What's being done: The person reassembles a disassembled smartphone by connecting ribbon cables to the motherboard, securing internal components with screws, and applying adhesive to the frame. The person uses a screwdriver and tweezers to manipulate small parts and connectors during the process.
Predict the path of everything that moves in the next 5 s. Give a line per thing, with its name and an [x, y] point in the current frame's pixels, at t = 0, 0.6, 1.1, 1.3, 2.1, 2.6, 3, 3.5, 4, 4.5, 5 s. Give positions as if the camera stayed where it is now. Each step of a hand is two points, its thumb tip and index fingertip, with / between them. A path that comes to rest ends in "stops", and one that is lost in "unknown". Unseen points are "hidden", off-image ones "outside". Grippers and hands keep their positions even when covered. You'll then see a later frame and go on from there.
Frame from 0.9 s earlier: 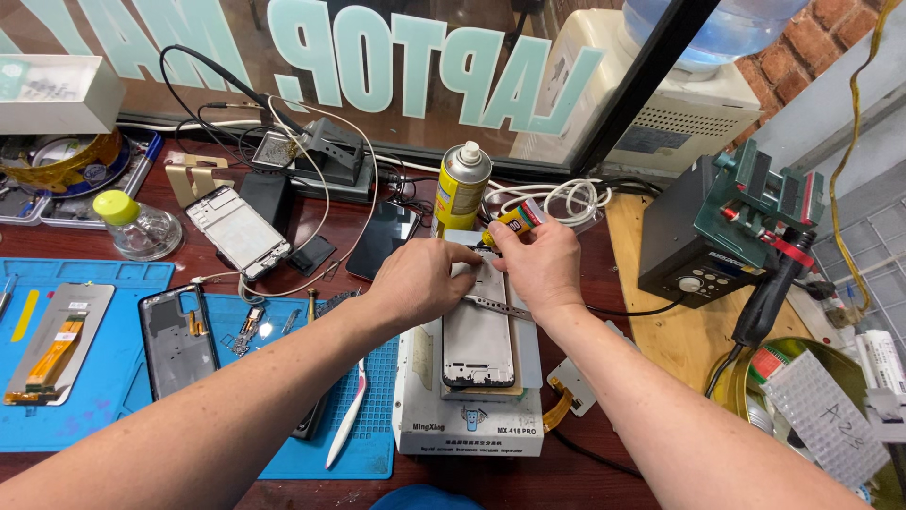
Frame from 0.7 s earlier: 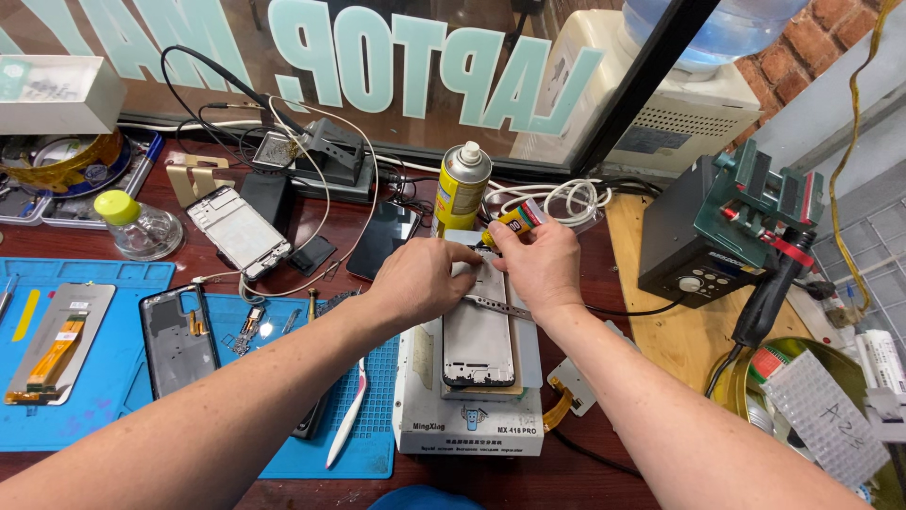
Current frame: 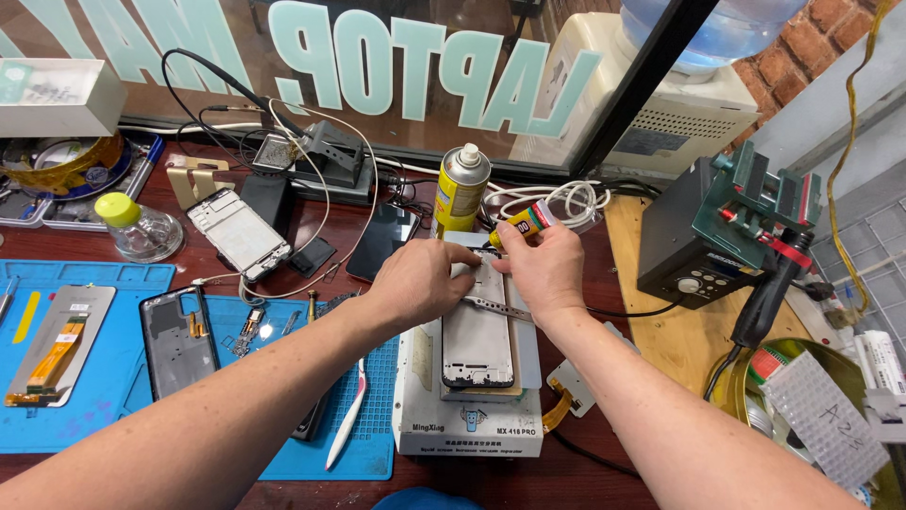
yellow glue tube: [527, 222] [547, 226] [542, 221] [543, 221] [523, 221] [522, 223] [522, 223] [552, 202] [434, 274] [409, 270] [416, 285]
left hand: [471, 282]/[476, 266] [470, 282]/[476, 265] [469, 282]/[473, 262] [468, 282]/[470, 260] [469, 283]/[473, 262] [468, 282]/[473, 263] [469, 283]/[472, 263] [462, 261]/[450, 240] [414, 217]/[447, 237] [382, 211]/[413, 227] [443, 235]/[457, 254]
right hand: [499, 226]/[506, 238] [522, 221]/[519, 230] [517, 220]/[518, 229] [516, 219]/[518, 230] [500, 223]/[505, 237] [498, 226]/[506, 241] [498, 227]/[504, 242] [528, 199]/[529, 211] [452, 267]/[421, 239] [429, 265]/[418, 251] [482, 194]/[467, 176]

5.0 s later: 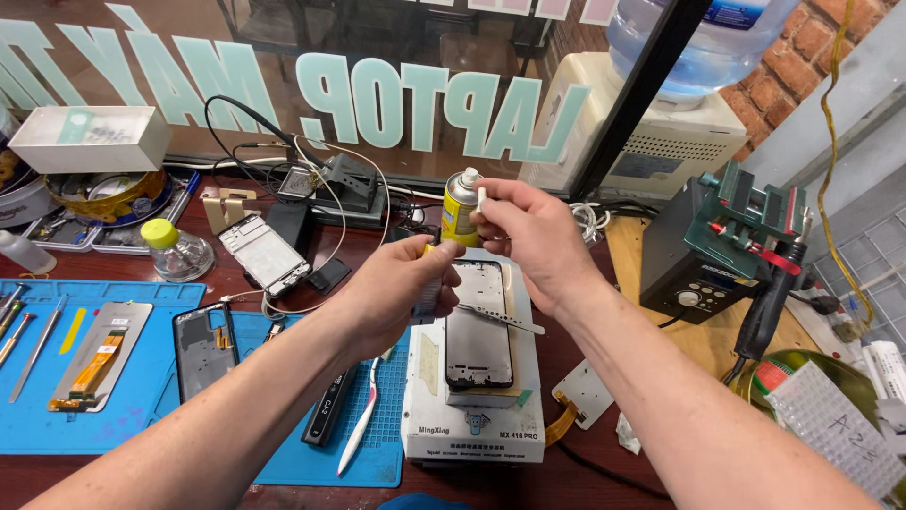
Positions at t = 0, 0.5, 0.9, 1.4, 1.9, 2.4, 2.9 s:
yellow glue tube: [429, 283] [439, 278] [436, 279] [432, 278] [420, 260] [404, 259] [377, 266]
small white glue cap: [481, 197] [469, 200] [467, 201] [459, 204] [435, 247] [421, 251] hidden
left hand: [452, 240]/[464, 258] [461, 249]/[474, 265] [460, 248]/[474, 267] [457, 248]/[464, 272] [446, 266]/[441, 276] [423, 269]/[418, 257] [378, 272]/[385, 268]
right hand: [485, 204]/[473, 191] [469, 204]/[464, 195] [466, 205]/[463, 194] [457, 209]/[454, 194] [437, 226]/[436, 233] [421, 229]/[435, 245] [470, 231]/[480, 243]

